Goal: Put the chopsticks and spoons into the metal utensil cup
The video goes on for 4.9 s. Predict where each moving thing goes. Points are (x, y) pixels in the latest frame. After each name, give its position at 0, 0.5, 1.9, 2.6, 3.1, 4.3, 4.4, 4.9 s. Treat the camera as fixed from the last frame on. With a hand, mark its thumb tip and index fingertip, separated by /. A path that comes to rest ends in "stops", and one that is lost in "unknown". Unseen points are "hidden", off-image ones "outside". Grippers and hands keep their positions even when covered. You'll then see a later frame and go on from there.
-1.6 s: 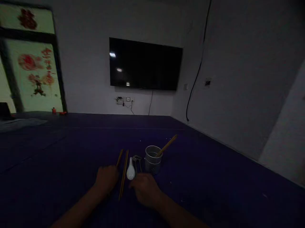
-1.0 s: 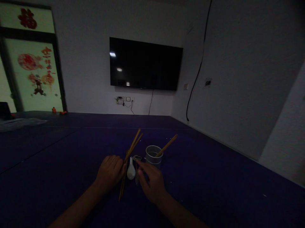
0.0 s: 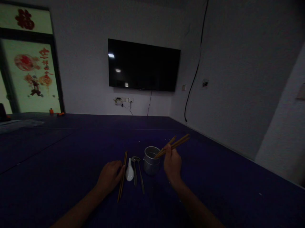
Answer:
pair of wooden chopsticks: (172, 146) (162, 148) stops
pair of wooden chopsticks: (123, 175) (123, 175) (122, 174) (116, 174) stops
left hand: (124, 165)/(121, 172) (125, 168)/(120, 177) (124, 173)/(120, 181) (120, 171)/(115, 178) (119, 171)/(115, 177) stops
right hand: (169, 146)/(163, 151) (159, 149)/(159, 152) (137, 180)/(138, 183) (128, 187)/(130, 192) stops

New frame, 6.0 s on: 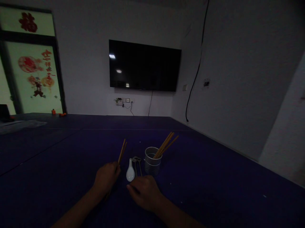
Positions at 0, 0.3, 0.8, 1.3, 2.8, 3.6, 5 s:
pair of wooden chopsticks: (117, 165) (128, 164) (141, 166) (145, 170) (175, 148) (163, 148) hidden
white ceramic soup spoon: (130, 172) (130, 172) (130, 172) (130, 172) (130, 172) (130, 172) (123, 175)
left hand: (119, 166)/(117, 171) (126, 169)/(124, 174) (131, 177)/(129, 181) (132, 179)/(130, 184) (127, 170)/(125, 173) (127, 170)/(125, 175) (129, 174)/(125, 174)
right hand: (128, 186)/(132, 191) (134, 173)/(132, 169) (140, 165)/(137, 172) (139, 165)/(135, 176) (172, 145)/(164, 151) (162, 148)/(168, 145) (129, 188)/(131, 191)

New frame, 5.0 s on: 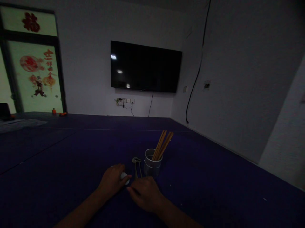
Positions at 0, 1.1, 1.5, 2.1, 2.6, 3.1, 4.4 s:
right hand: (129, 189)/(131, 192) (128, 190)/(131, 193) (127, 190)/(131, 193) (127, 191)/(131, 194) (127, 192)/(131, 194) (127, 192)/(131, 195) (126, 196)/(130, 197)

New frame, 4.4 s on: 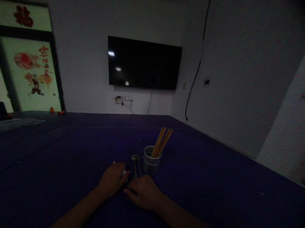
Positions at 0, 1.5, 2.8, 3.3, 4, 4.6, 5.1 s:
white ceramic soup spoon: (123, 172) (137, 173) (158, 154) (154, 153) (152, 154) (155, 153) (157, 152)
right hand: (125, 193)/(129, 194) (140, 171)/(134, 167) (162, 149)/(158, 151) (156, 152)/(156, 155) (154, 152)/(154, 158) (156, 150)/(155, 149) (149, 159)/(146, 157)

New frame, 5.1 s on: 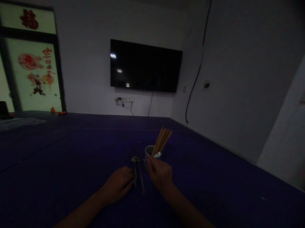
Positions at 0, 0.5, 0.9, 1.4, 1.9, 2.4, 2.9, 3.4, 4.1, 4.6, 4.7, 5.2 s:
metal spoon with wide handle: (135, 171) (132, 170) (126, 170) (124, 168) (129, 166) (134, 168) (162, 161) (165, 159) (166, 153) (160, 154) stops
left hand: (133, 182)/(137, 182) (132, 184)/(134, 187) (124, 173)/(122, 177) (120, 172)/(120, 177) (126, 172)/(126, 175) (131, 182)/(130, 185) (132, 179)/(129, 185) stops
right hand: (149, 161)/(146, 159) (135, 174)/(137, 182) (135, 175)/(136, 182) (135, 175)/(137, 183) (134, 178)/(127, 168) (136, 178)/(130, 178) (158, 159)/(154, 163) (166, 156)/(159, 159) (167, 150)/(160, 153) (160, 150)/(161, 148) (161, 150)/(164, 146) (141, 169)/(141, 170)

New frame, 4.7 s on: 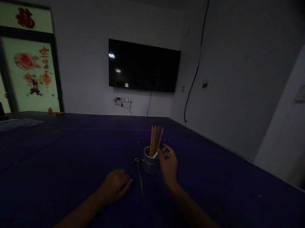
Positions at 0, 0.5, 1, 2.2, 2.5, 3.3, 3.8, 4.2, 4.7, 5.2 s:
thin long-handled metal spoon: (140, 176) (140, 176) (140, 176) (140, 172) (141, 171) (128, 173) (128, 175) (130, 176) (160, 157) (161, 154)
left hand: (131, 180)/(127, 187) (131, 180)/(127, 186) (131, 180)/(127, 187) (131, 181)/(127, 187) (131, 181)/(127, 187) (127, 177)/(132, 173) (127, 176)/(132, 172) (128, 178)/(136, 167) (129, 176)/(134, 161) (130, 178)/(134, 175)
right hand: (159, 150)/(163, 145) (140, 169)/(140, 170) (134, 182)/(138, 186) (142, 179)/(142, 184) (143, 179)/(143, 183) (131, 183)/(131, 186) (132, 182)/(125, 171) (131, 184)/(124, 181) (163, 161)/(156, 161) (163, 151)/(159, 154)

